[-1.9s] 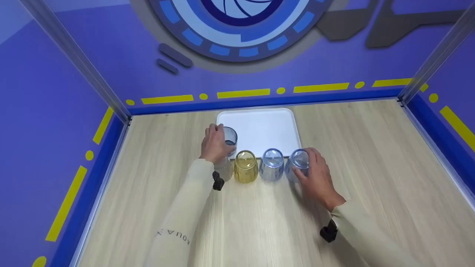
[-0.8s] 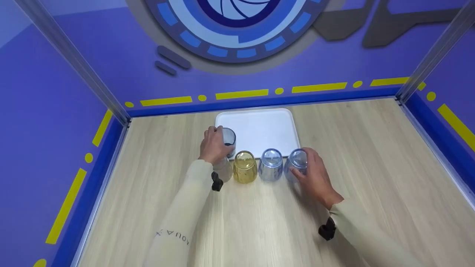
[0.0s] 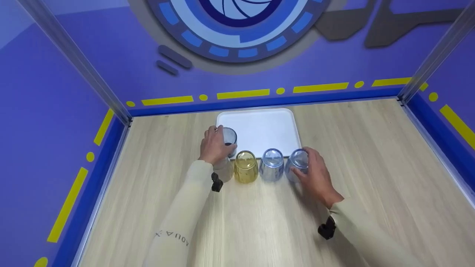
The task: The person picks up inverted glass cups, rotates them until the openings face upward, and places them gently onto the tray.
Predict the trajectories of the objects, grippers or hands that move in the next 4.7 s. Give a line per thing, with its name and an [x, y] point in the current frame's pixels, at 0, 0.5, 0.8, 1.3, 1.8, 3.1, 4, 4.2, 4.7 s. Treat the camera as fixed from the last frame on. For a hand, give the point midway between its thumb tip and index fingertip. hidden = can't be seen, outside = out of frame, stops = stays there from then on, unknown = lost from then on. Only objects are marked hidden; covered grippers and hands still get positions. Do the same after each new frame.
right hand: [300, 161] [301, 161] [301, 161] [304, 161] [305, 160] [308, 159] stops

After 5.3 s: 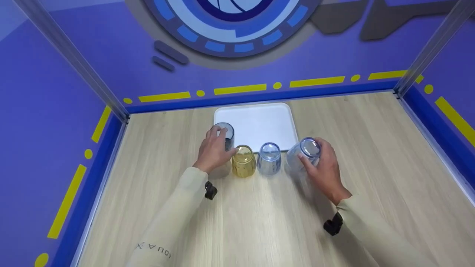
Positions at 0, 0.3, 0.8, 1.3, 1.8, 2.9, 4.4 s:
left hand: [235, 141] [235, 142] [239, 142] [241, 143] [247, 145] [251, 147] [258, 150]

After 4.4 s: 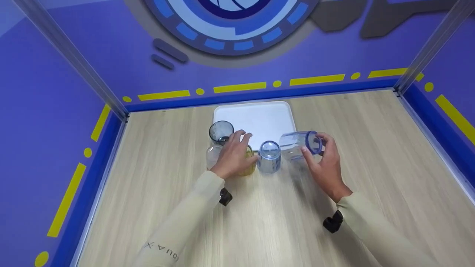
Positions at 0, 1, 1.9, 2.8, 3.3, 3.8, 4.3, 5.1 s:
tall light blue glass: [301, 145] [299, 145] [297, 146] [292, 147] [288, 148] [287, 149] stops
left hand: [258, 148] [262, 151] [266, 152] [270, 153] [273, 152] [275, 153] stops

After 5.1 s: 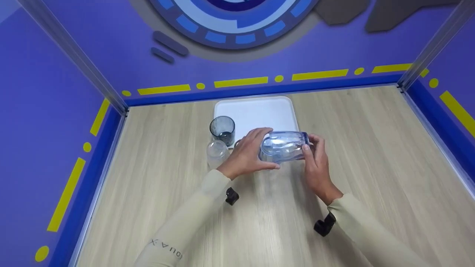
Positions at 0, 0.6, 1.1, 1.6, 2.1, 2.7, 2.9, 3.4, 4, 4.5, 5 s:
right hand: [307, 143] [306, 145] [306, 144] [310, 142] [311, 142] [311, 141] [311, 141] [306, 142] [299, 143] [294, 147] [290, 152]

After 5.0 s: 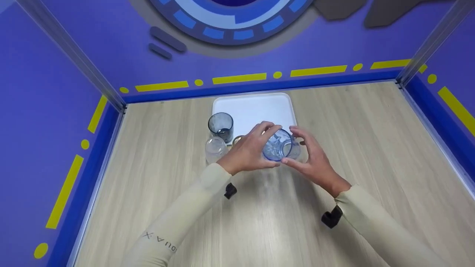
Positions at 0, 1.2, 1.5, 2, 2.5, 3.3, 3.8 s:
tall light blue glass: [282, 146] [284, 148] [286, 148] [287, 148] [289, 146] [293, 143] [296, 139]
right hand: [288, 148] [288, 152] [290, 151] [290, 152] [293, 150] [297, 145] [301, 142]

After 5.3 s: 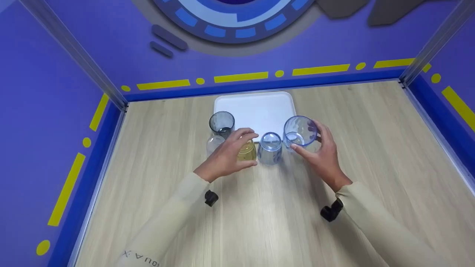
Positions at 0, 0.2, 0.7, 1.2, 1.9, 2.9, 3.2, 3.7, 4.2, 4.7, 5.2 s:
tall light blue glass: [299, 133] [299, 133] [299, 132] [297, 130] [299, 129] [299, 126] [298, 125] [298, 123] stops
left hand: [261, 152] [257, 153] [250, 152] [243, 152] [237, 151] [230, 150] [228, 149] [226, 148] stops
right hand: [304, 136] [304, 136] [303, 134] [303, 133] [303, 130] [303, 126] [304, 125] [303, 124] stops

